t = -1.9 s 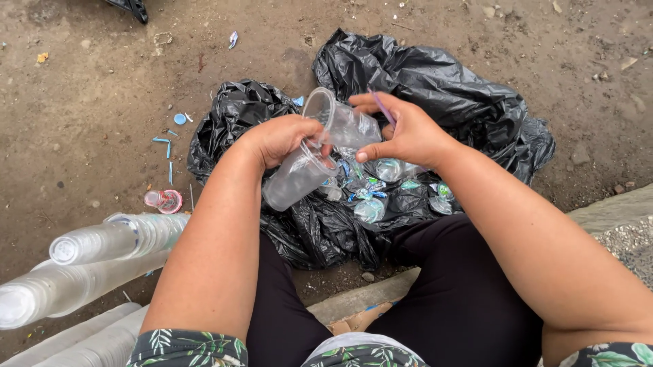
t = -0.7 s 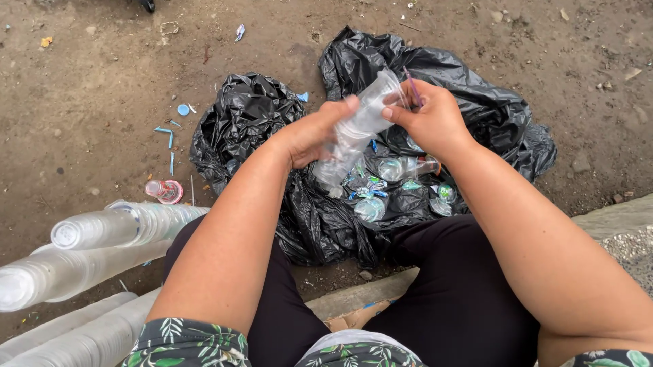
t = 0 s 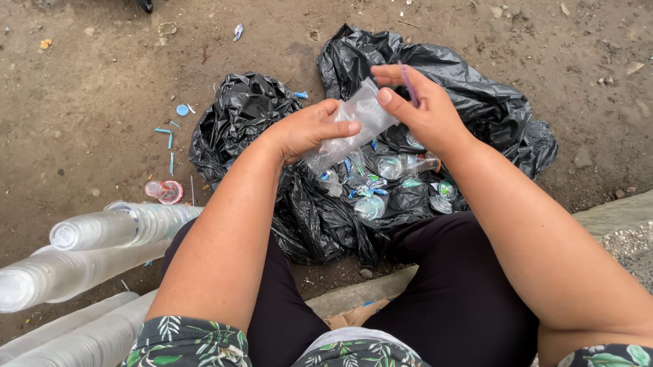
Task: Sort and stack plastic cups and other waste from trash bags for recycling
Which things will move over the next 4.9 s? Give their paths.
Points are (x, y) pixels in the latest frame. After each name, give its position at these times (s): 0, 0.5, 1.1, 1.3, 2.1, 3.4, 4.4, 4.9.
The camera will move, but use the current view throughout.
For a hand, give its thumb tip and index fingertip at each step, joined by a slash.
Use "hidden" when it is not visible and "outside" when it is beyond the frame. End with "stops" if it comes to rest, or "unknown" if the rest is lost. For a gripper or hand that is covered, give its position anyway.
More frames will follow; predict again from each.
clear plastic cup: (335, 145) (337, 161) (347, 156) (350, 148) (356, 144) (245, 132) (148, 192) (116, 212)
clear plastic cup: (365, 112) (359, 135) (358, 141) (356, 136) (359, 136) (266, 120) hidden hidden
purple utility knife: (410, 90) (387, 103) (364, 116) (365, 115) (368, 110) (360, 111) (381, 148) (449, 124)
left hand: (354, 128)/(354, 117) (369, 145)/(366, 141) (384, 175)/(366, 135) (364, 178)/(353, 143) (370, 168)/(347, 140) (272, 162)/(225, 113) (142, 204)/(114, 184) (131, 197)/(83, 185)
right hand: (383, 97)/(375, 73) (364, 102)/(350, 98) (349, 116)/(350, 122) (354, 114)/(347, 114) (351, 113)/(357, 123) (359, 65)/(323, 72) (340, 76)/(328, 105) (450, 61)/(411, 92)

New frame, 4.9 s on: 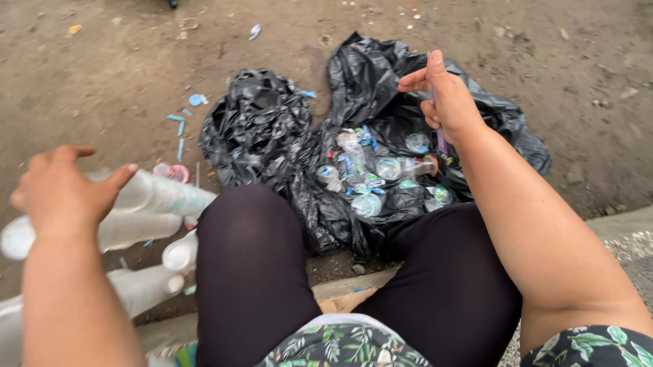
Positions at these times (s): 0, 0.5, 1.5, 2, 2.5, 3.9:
purple utility knife: (439, 117) (481, 139) (451, 200) (441, 222) (435, 219) hidden
large black trash bag: (413, 138) (413, 138) (413, 138) (413, 138) (413, 138) (433, 163)
clear cup with green lid remnant: (436, 205) (436, 205) (437, 233) (435, 219) (399, 197) (366, 184)
clear cup with green printed lid: (440, 193) (440, 193) (440, 220) (435, 212) (395, 179) (366, 168)
left hand: (130, 173)/(86, 157) (340, 167)/(332, 135) (340, 199)/(335, 177) (342, 201)/(338, 180) (386, 212)/(374, 151) (367, 201)/(377, 158)
right hand: (441, 55)/(405, 86) (464, 144)/(465, 153) (434, 242)/(449, 222) (437, 228)/(445, 220) (409, 189)/(398, 192) (529, 104)/(557, 91)

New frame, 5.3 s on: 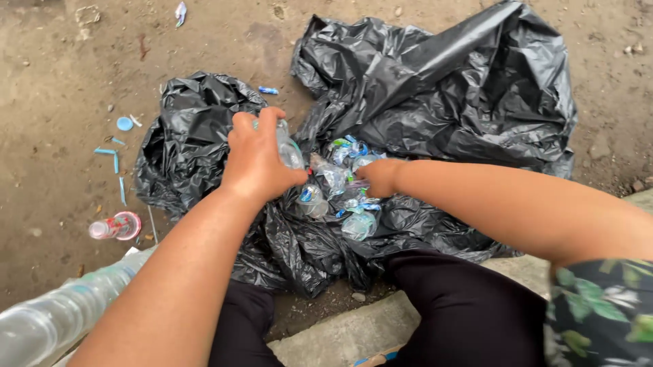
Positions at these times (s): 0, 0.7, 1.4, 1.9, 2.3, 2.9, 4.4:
purple utility knife: (359, 185) (328, 153) (413, 136) (308, 156) (348, 150) (417, 139) (453, 131)
large black trash bag: (428, 143) (428, 131) (431, 126) (412, 135) (428, 134) (424, 183) (424, 183)
clear cup with green lid remnant: (289, 155) (289, 154) (279, 141) (299, 211) (300, 206) (335, 174) (377, 142)
clear cup with green printed lid: (278, 133) (273, 130) (261, 113) (287, 239) (290, 229) (326, 150) (321, 170)
left hand: (302, 176)/(278, 120) (296, 174)/(279, 120) (288, 163)/(262, 100) (293, 252)/(307, 194) (299, 238)/(306, 184) (338, 199)/(335, 126) (365, 163)/(355, 142)
right hand: (367, 196)/(359, 180) (314, 172)/(323, 161) (422, 151)/(430, 148) (284, 159)/(286, 155) (328, 245)/(333, 234) (380, 122)/(376, 123) (383, 166)/(402, 119)

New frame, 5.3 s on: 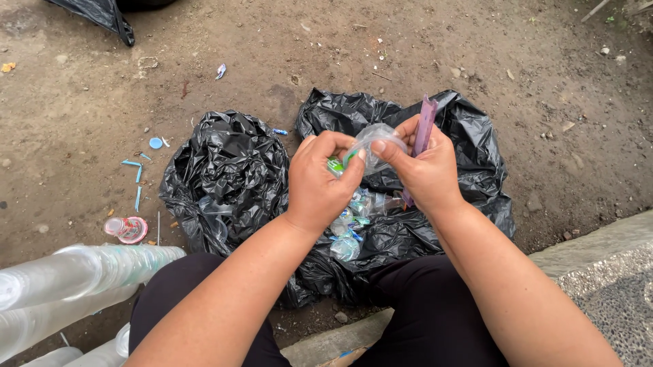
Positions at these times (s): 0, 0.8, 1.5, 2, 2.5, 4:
purple utility knife: (421, 138) (437, 139) (438, 147) (429, 124) (431, 130) (421, 134)
clear cup with green lid remnant: (375, 146) (374, 144) (387, 150) (378, 146) (389, 142) (369, 123)
clear cup with green printed lid: (336, 166) (335, 170) (328, 148) (337, 157) (345, 165) (326, 165)
left hand: (364, 151)/(355, 150) (365, 156)/(362, 156) (369, 166)/(368, 172) (386, 174)/(374, 183) (384, 157)/(359, 132) (342, 127)/(337, 129)
right hand: (378, 142)/(395, 139) (386, 146)/(406, 144) (382, 164)/(407, 138) (387, 136)/(407, 143) (392, 131)/(408, 131) (392, 131)/(394, 132)

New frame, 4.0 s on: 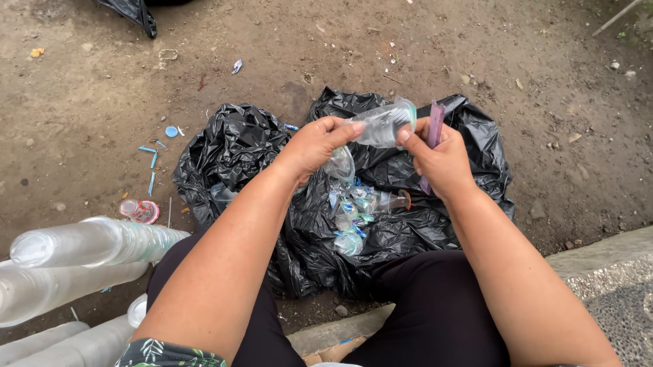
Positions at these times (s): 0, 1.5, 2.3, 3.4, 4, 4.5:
purple utility knife: (433, 138) (427, 147) (429, 144) (425, 150) (427, 136) (393, 145)
clear cup with green lid remnant: (383, 124) (387, 137) (376, 167) (370, 148) (377, 130) (347, 101)
clear cup with green printed lid: (339, 163) (340, 149) (347, 174) (324, 178) (329, 179) (354, 159)
left hand: (357, 127)/(351, 130) (365, 152)/(371, 106) (363, 145)/(361, 148) (361, 139)/(352, 140) (353, 133)/(352, 144) (333, 115)/(325, 116)
right hand: (404, 133)/(406, 135) (397, 147)/(399, 146) (408, 127)/(411, 134) (394, 145)/(395, 141) (398, 123)/(401, 128) (368, 155)/(370, 146)

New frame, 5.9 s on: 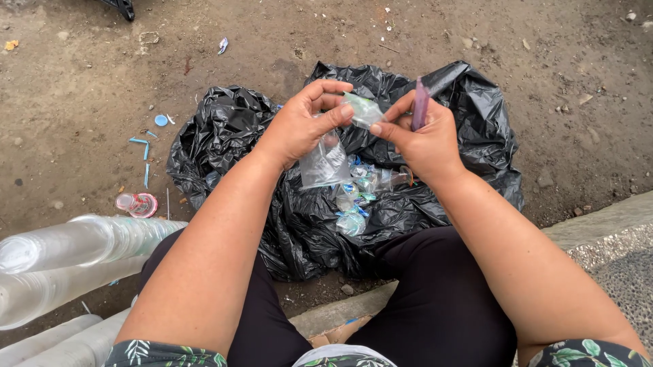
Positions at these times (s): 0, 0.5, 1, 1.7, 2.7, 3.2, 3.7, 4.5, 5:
purple utility knife: (419, 110) (422, 117) (411, 124) (397, 95) (398, 100) (397, 101) (403, 97) (404, 103) (408, 106)
clear cup with green lid remnant: (324, 161) (332, 161) (328, 164) (347, 181) (347, 181) (361, 193) (375, 187) (323, 178) (322, 179)
clear cup with green printed lid: (362, 110) (359, 107) (363, 109) (370, 115) (371, 119) (376, 121) (372, 116) (375, 145) (372, 120)
left hand: (351, 108)/(348, 89) (349, 118)/(345, 80) (354, 114)/(350, 90) (365, 134)/(357, 122) (357, 125)/(354, 129) (376, 144)/(370, 147) (380, 148)/(376, 153) (359, 130)/(343, 122) (352, 111)/(345, 118)
right hand: (376, 128)/(390, 119) (390, 124)/(397, 90) (374, 119)/(390, 106) (374, 114)/(390, 110) (375, 119)/(381, 115) (369, 112)/(385, 116) (368, 116)/(381, 117) (370, 130)/(388, 126) (371, 116)/(385, 113)

